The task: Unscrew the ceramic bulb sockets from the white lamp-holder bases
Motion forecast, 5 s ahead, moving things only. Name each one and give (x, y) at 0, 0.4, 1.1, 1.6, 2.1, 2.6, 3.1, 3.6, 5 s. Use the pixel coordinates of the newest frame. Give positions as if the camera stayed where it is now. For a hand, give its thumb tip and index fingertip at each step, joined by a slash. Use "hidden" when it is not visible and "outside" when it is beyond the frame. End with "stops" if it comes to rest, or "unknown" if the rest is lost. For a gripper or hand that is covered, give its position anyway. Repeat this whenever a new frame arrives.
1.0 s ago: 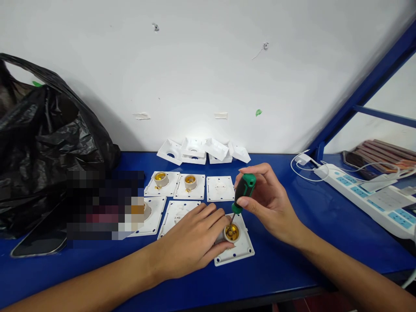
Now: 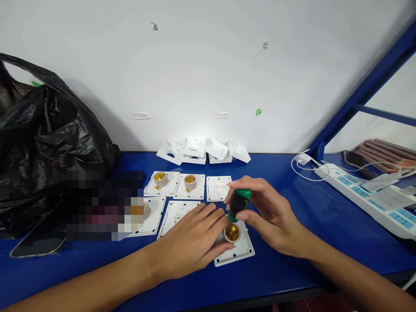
green and black screwdriver: (237, 205) (236, 213) (238, 205) (238, 205) (237, 212) (237, 216) (238, 220) (238, 223) (237, 236)
right hand: (237, 217)/(231, 187) (237, 232)/(224, 197) (240, 218)/(228, 185) (240, 218)/(228, 183) (237, 228)/(227, 192) (234, 236)/(223, 197) (235, 240)/(223, 201) (237, 243)/(222, 206) (236, 251)/(218, 222)

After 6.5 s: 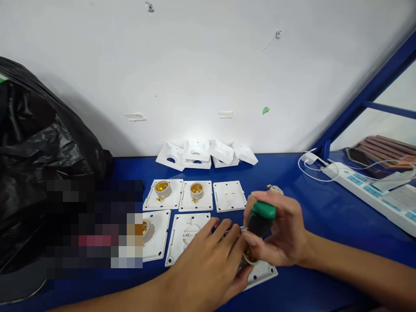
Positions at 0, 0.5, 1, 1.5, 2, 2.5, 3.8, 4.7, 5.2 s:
green and black screwdriver: (259, 222) (276, 225) (273, 229) (273, 223) (284, 230) (276, 226) (316, 161) (320, 153) (309, 161)
ceramic bulb socket with brass insert: (250, 256) (250, 256) (249, 254) (248, 255) (247, 256) (248, 255) (247, 229) (266, 211) (266, 211)
white square lamp-holder base: (255, 265) (255, 262) (254, 262) (255, 263) (253, 264) (254, 264) (256, 263) (256, 263) (262, 273)
left hand: (254, 262)/(246, 248) (254, 260)/(246, 246) (253, 264)/(249, 244) (252, 261)/(248, 246) (251, 259)/(247, 246) (255, 260)/(248, 245) (254, 237)/(252, 219) (259, 202)/(267, 204) (265, 264)/(266, 246)
right hand: (242, 240)/(258, 201) (256, 236)/(278, 192) (271, 239)/(274, 200) (266, 244)/(276, 201) (276, 251)/(287, 208) (277, 250)/(274, 206) (312, 155)/(328, 130) (312, 149)/(325, 132) (303, 155)/(309, 138)

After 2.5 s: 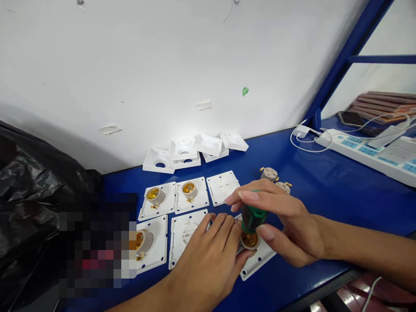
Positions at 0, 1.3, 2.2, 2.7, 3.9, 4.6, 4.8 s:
green and black screwdriver: (252, 217) (295, 135) (301, 125) (291, 135) (253, 178) (262, 167) (262, 166)
ceramic bulb socket with brass insert: (249, 241) (243, 217) (262, 194) stops
white square lamp-holder base: (254, 250) (255, 248) (255, 248) (260, 257) (243, 230) (229, 220) (228, 221)
ceramic bulb socket with brass insert: (189, 191) (189, 191) (189, 191) (189, 191) (186, 186) (249, 241) (249, 241)
white square lamp-holder base: (192, 195) (192, 195) (192, 195) (192, 195) (193, 190) (251, 247) (251, 247)
left hand: (252, 247)/(246, 232) (247, 225)/(245, 207) (252, 188)/(261, 187) (264, 247)/(263, 230) (190, 187)/(189, 175) (210, 205)/(213, 206) (207, 201)/(212, 206)
right hand: (260, 239)/(239, 199) (290, 130)/(302, 97) (292, 122)/(302, 100) (283, 131)/(286, 111) (239, 181)/(238, 158) (246, 171)/(250, 150) (247, 171)/(251, 150)

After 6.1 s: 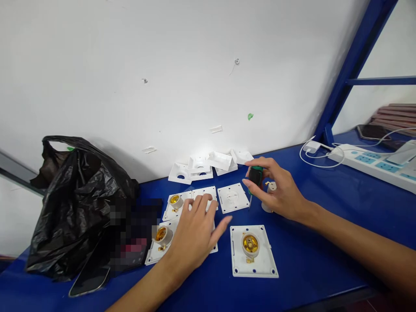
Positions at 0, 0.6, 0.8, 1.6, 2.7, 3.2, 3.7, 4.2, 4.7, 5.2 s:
green and black screwdriver: (255, 179) (252, 206) (249, 204) (242, 214) (240, 200) (239, 200) (241, 200) (240, 203) (241, 202) (237, 198)
left hand: (227, 218)/(219, 207) (250, 258)/(244, 230) (251, 258)/(245, 231) (252, 258)/(246, 229) (251, 258)/(245, 232) (251, 259)/(244, 232) (251, 258)/(245, 233) (251, 260)/(245, 232) (250, 259)/(244, 233) (250, 257)/(246, 231)
right hand: (245, 183)/(244, 168) (240, 215)/(236, 192) (239, 213)/(232, 190) (245, 221)/(221, 209) (247, 201)/(230, 192) (247, 206)/(234, 189) (250, 207)/(237, 194) (246, 209)/(230, 195) (244, 216)/(230, 189) (241, 207)/(226, 182)

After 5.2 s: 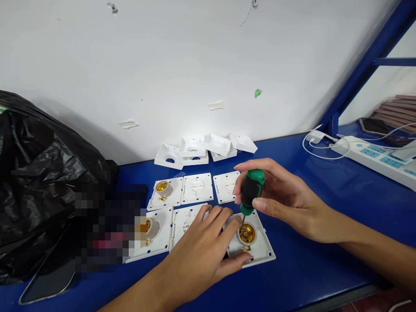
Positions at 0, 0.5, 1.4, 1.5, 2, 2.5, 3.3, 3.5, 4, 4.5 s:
green and black screwdriver: (250, 193) (255, 200) (255, 209) (252, 205) (253, 203) (258, 206) (256, 221) (259, 203) (258, 209) (257, 212)
right hand: (253, 204)/(235, 170) (250, 226)/(244, 185) (249, 233)/(235, 185) (251, 223)/(245, 177) (268, 230)/(260, 203) (266, 213)/(273, 206) (269, 242)/(254, 230) (263, 230)/(266, 196) (270, 215)/(254, 203) (270, 221)/(257, 208)

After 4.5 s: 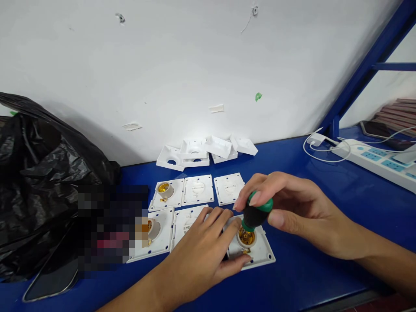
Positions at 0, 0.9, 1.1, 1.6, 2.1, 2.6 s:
green and black screwdriver: (255, 212) (264, 232) (264, 229) (263, 226) (264, 229) (266, 236)
left hand: (249, 258)/(248, 221) (249, 252)/(245, 233) (247, 251)/(245, 233) (246, 253)/(244, 241) (245, 251)/(245, 234) (253, 255)/(245, 232)
right hand: (268, 222)/(255, 208) (274, 266)/(259, 249) (272, 263)/(257, 245) (272, 257)/(258, 239) (274, 264)/(258, 244) (274, 281)/(252, 259)

